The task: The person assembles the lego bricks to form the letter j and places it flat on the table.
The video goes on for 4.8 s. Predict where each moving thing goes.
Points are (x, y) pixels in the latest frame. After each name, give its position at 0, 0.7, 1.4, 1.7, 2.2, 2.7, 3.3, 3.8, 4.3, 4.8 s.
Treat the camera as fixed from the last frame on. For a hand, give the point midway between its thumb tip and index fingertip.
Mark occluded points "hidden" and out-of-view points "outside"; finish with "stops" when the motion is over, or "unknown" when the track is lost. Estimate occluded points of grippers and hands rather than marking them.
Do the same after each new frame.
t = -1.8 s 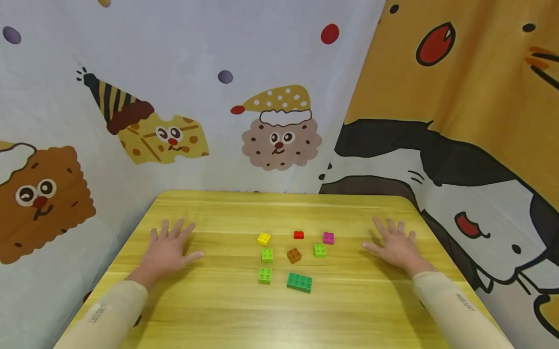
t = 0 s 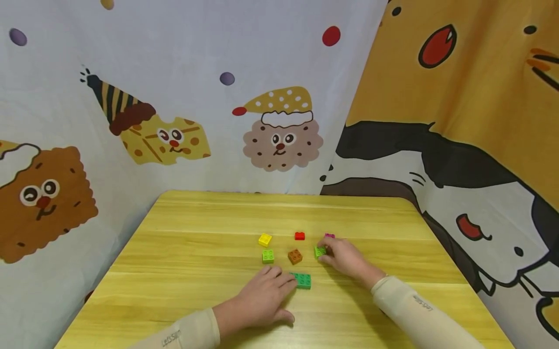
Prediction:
lime green square brick: (321, 252) (310, 266) (308, 271) stops
left hand: (298, 302) (296, 299) (296, 300) (296, 300) (295, 301) (292, 292) (270, 278) stops
right hand: (320, 254) (308, 270) (305, 276) stops

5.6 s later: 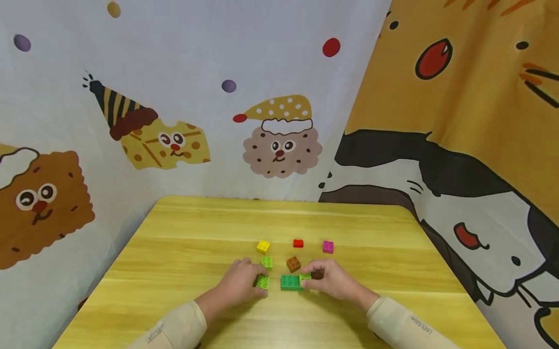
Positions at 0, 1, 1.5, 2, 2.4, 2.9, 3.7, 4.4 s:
lime green square brick: (263, 282) (264, 285) (263, 279) (272, 267) (276, 270) (280, 275) stops
left hand: (270, 289) (268, 292) (270, 285) (279, 271) (283, 277) (287, 282) stops

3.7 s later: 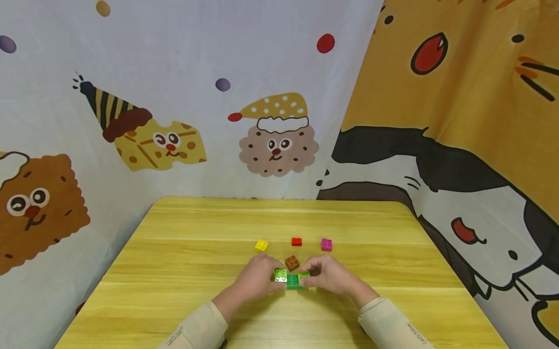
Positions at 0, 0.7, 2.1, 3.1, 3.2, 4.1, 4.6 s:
brown square brick: (292, 263) (292, 263) (292, 263) (292, 263) (292, 263) (309, 263) (314, 262)
right hand: (301, 282) (302, 281) (302, 281) (299, 268) (299, 264) (310, 266) (316, 270)

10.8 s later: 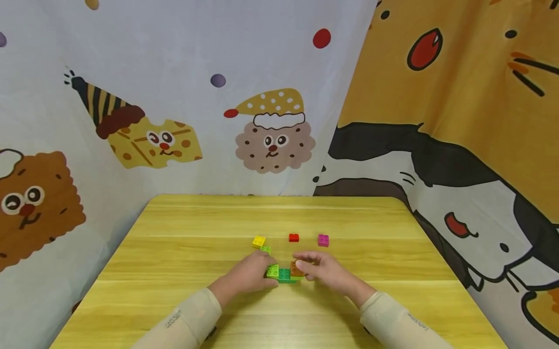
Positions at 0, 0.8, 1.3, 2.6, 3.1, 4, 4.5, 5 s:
lime green square brick: (266, 251) (266, 250) (279, 251) (312, 254) (297, 261) stops
right hand: (297, 259) (271, 248) (285, 250) (312, 258) (297, 266) (300, 257) (298, 262) (296, 263)

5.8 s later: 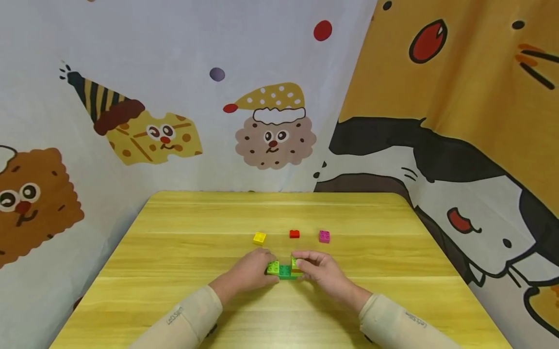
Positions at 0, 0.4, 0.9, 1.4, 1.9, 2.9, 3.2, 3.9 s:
right hand: (296, 260) (296, 260) (301, 253) (319, 241) (330, 232) (326, 238) stops

